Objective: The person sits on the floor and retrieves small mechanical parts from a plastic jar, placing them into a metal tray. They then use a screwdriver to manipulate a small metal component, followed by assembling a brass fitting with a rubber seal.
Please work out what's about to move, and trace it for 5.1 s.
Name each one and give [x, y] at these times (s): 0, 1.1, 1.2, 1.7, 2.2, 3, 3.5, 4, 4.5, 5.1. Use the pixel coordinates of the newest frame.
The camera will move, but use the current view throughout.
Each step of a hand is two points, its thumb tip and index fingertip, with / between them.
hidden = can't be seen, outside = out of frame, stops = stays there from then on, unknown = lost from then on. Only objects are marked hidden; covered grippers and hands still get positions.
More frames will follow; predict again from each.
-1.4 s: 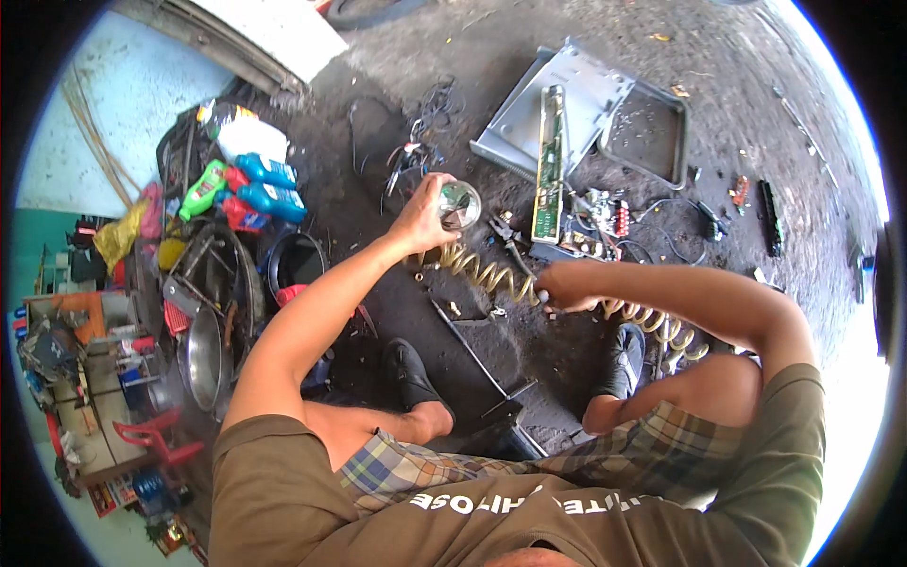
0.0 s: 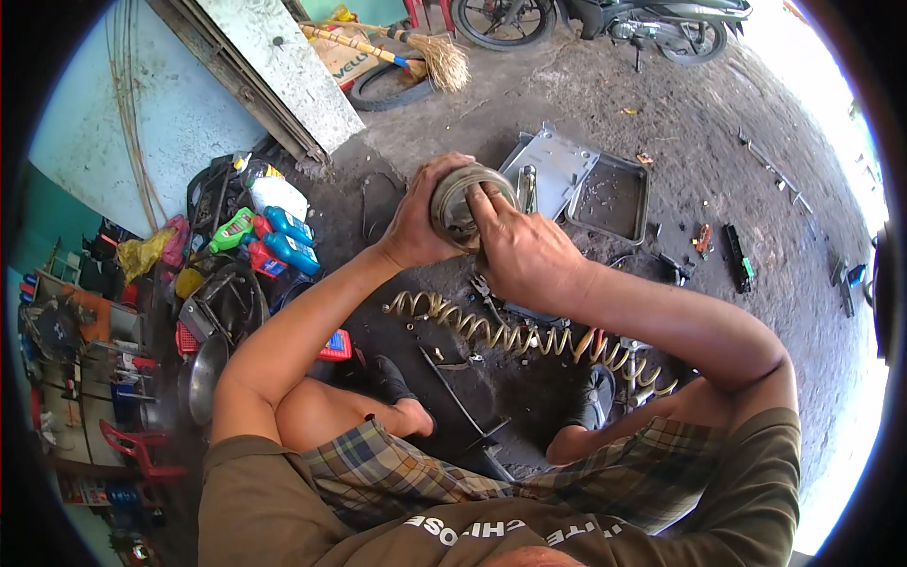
clear plastic jar: [471, 206] [452, 195] [456, 196] [449, 192] [443, 191] [442, 183] [443, 181] [440, 186] [453, 182] [443, 180]
left hand: [478, 239]/[460, 157] [464, 221]/[434, 154] [467, 217]/[442, 150] [467, 211]/[431, 155] [460, 207]/[422, 155] [465, 206]/[423, 149] [463, 202]/[425, 151] [459, 213]/[415, 154] [361, 137]/[447, 140] [407, 148]/[451, 150]
right hand: [488, 255]/[484, 188] [461, 246]/[447, 184] [458, 235]/[455, 186] [453, 237]/[451, 203] [454, 248]/[444, 211] [458, 249]/[454, 227] [448, 247]/[447, 197] [449, 279]/[438, 225] [492, 236]/[473, 221] [466, 232]/[447, 193]

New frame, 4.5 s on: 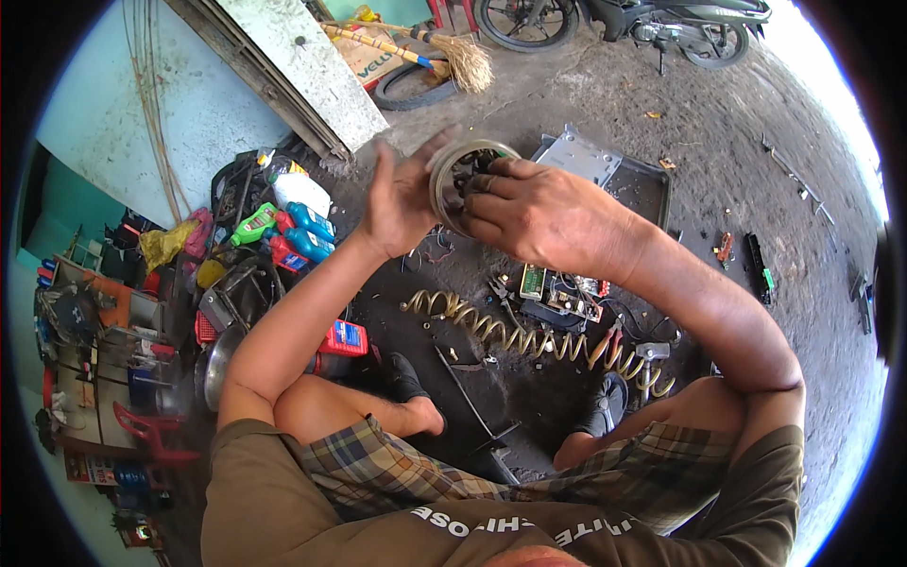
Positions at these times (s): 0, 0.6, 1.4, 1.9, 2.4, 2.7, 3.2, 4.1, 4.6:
clear plastic jar: [472, 181] [463, 180] [462, 178] [463, 180] [468, 183] [463, 186] [463, 189] [454, 191] [462, 201]
left hand: [377, 135]/[465, 140] [425, 147]/[469, 149] [411, 150]/[463, 145] [407, 151]/[464, 148] [417, 157]/[471, 155] [412, 157]/[475, 160] [416, 158]/[469, 166] [405, 155]/[467, 158] [413, 164]/[469, 170]
right hand: [505, 236]/[486, 221] [479, 231]/[460, 192] [471, 234]/[452, 190] [475, 248]/[455, 221] [484, 259]/[471, 228] [469, 249]/[462, 230] [466, 249]/[452, 215] [466, 268]/[458, 240] [466, 269]/[453, 227]

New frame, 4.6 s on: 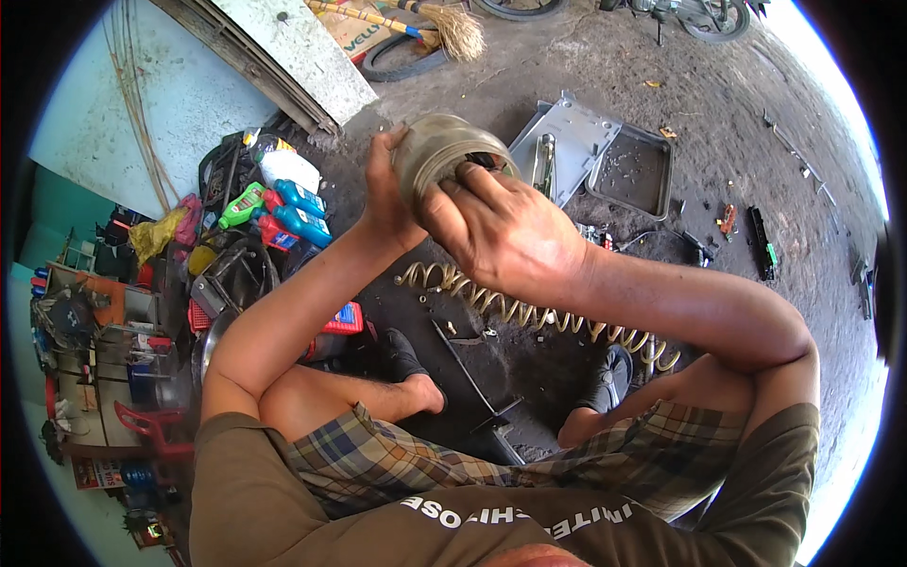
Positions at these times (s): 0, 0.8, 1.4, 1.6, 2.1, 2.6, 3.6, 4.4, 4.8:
left hand: [395, 126]/[458, 130] [385, 135]/[460, 134] [393, 129]/[469, 125] [395, 128]/[464, 121] [397, 126]/[465, 126] [385, 142]/[448, 127] [392, 133]/[459, 113] [400, 140]/[460, 127] [392, 136]/[456, 116]
right hand: [458, 237]/[441, 190] [470, 258]/[440, 213] [462, 241]/[449, 204] [470, 224]/[461, 198] [497, 221]/[471, 193] [465, 226]/[449, 198] [467, 214]/[448, 164] [478, 240]/[454, 190] [476, 230]/[458, 192]

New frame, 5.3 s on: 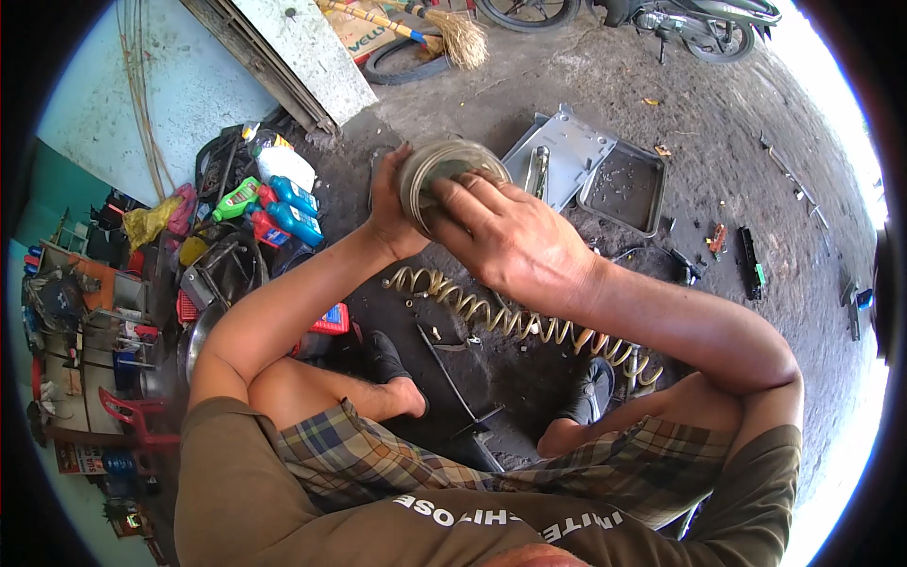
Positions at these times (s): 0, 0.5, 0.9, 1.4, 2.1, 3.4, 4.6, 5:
clear plastic jar: [451, 184] [449, 175] [449, 187] [445, 196] [409, 187] [402, 228] stops
long front panel with green circuit strip: [537, 174] [537, 174] [537, 174] [537, 174] [535, 212] [651, 220] [661, 245] [661, 245]
silver metal chassis plate: [568, 150] [568, 150] [568, 150] [568, 150] [568, 150] [568, 150] [517, 198] [549, 178]
grey metal cover tray: [520, 146] [520, 146] [520, 146] [520, 146] [520, 146] [520, 146] [483, 193] [495, 203]
green circuit board with wires: [581, 253] [581, 253] [581, 253] [581, 253] [581, 253] [618, 270] [617, 261] [617, 261]
clear and green plastic parts bag: hidden hidden hidden hidden [418, 188] [411, 230] stops
left hand: [397, 143]/[458, 147] [395, 142]/[461, 135] [395, 148]/[462, 137] [427, 176]/[468, 173] [376, 162]/[428, 155] [372, 195]/[411, 196] [358, 191]/[408, 197] [358, 192]/[410, 198]
right hand: [469, 249]/[440, 207] [466, 231]/[440, 165] [456, 252]/[441, 225] [460, 247]/[425, 203] [535, 226]/[550, 215] [654, 254]/[670, 241] [491, 283]/[495, 266] [553, 246]/[551, 231]

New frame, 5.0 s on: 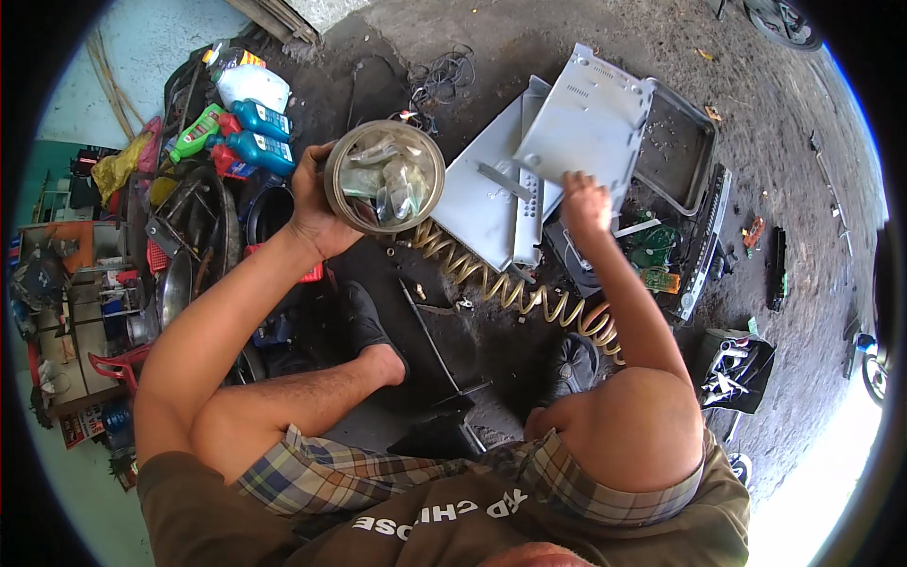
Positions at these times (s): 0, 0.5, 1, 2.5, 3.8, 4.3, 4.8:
clear plastic jar: [384, 176] [403, 176] [403, 189] [423, 207] [454, 198] [450, 195] [454, 185]
silver metal chassis plate: [587, 125] [625, 120] stops
narrow perforated metal strip: [529, 184] [533, 166] [590, 180] [671, 201] stops
clear and green plastic parts bag: [395, 179] [415, 177] [413, 193] [458, 220] [529, 162] [541, 159] [542, 153]
small pinkish plastic packet: hidden hidden hidden hidden [491, 223] [494, 226] [507, 235]
left hand: [310, 132]/[387, 134] [343, 135]/[400, 132] [353, 149]/[403, 150] [384, 159]/[434, 168] [446, 159]/[438, 174] [443, 178]/[441, 153] [443, 168]/[445, 142]
right hand: [572, 197]/[571, 178] [519, 213]/[528, 178] [606, 195]/[611, 181] [480, 233]/[468, 203] [533, 170]/[535, 158] [539, 172]/[552, 154] [541, 166]/[565, 147]

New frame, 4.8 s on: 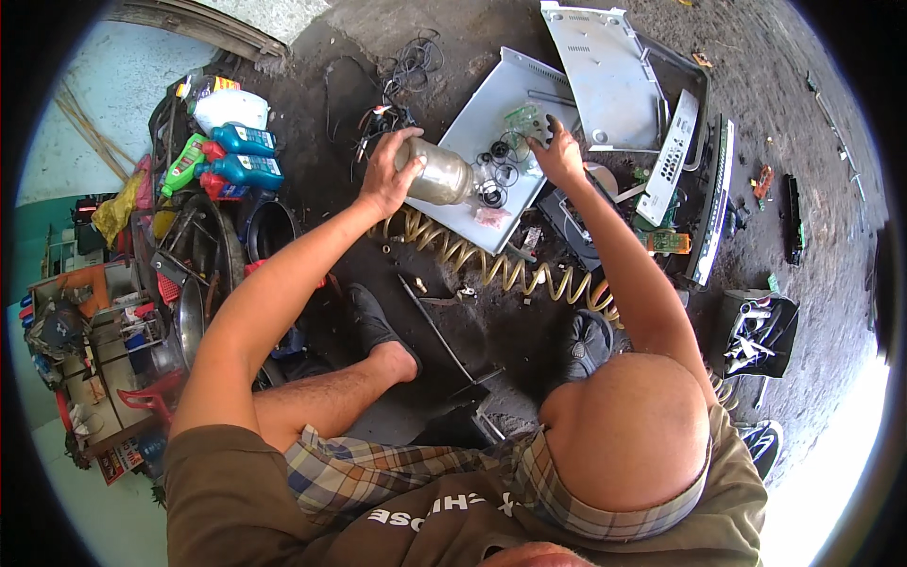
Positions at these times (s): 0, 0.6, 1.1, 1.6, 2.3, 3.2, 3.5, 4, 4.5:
clear plastic jar: [435, 173] [425, 172] [417, 170] [410, 172] [388, 168] [382, 163] [385, 167] [394, 175] [404, 180]
left hand: [421, 158]/[419, 131] [412, 157]/[412, 130] [380, 147]/[392, 133] [371, 145]/[391, 134] [344, 146]/[369, 140] [338, 145]/[368, 138] [337, 147]/[371, 140] [351, 143]/[398, 139] [362, 143]/[410, 143]
right hand: [527, 138]/[551, 116] [536, 153]/[556, 128] [521, 191]/[530, 163] [473, 220]/[471, 183] [492, 233]/[473, 219] [490, 226]/[467, 216] [492, 230]/[469, 219] [491, 230]/[461, 203] [469, 223]/[455, 197]

